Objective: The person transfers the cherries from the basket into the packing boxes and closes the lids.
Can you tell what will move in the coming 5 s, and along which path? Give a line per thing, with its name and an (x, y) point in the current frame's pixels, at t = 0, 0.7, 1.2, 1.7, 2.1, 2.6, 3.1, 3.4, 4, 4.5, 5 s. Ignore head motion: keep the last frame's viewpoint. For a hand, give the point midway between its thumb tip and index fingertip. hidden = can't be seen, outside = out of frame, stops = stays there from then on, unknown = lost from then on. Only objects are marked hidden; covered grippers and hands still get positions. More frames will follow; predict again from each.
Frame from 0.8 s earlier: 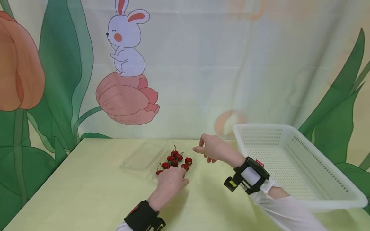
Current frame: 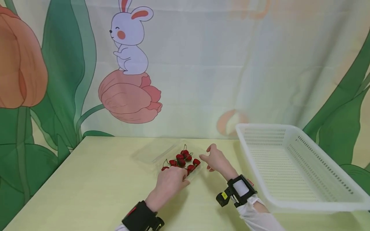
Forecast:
clear plastic clamshell box of cherries: (180, 163) (182, 168) (181, 175) (180, 177) (184, 180) (185, 181) (185, 179) (185, 178) (185, 177) (183, 173) (184, 170)
left hand: (181, 175) (176, 180) (164, 168) (156, 171) (158, 171) (160, 169) (160, 169) (160, 167) (160, 164) (159, 160) (157, 152)
right hand: (197, 150) (199, 153) (200, 163) (198, 160) (200, 159) (201, 155) (202, 148) (205, 144) (205, 147) (203, 152) (203, 156)

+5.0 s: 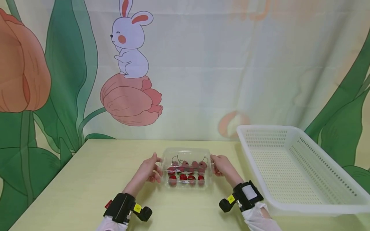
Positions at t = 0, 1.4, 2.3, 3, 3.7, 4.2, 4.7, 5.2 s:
clear plastic clamshell box of cherries: (187, 169) (189, 167) (190, 166) (183, 162) stops
left hand: (159, 152) (164, 169) (164, 165) (160, 162) stops
right hand: (204, 155) (206, 154) (205, 155) (199, 156) (197, 160) (198, 162) stops

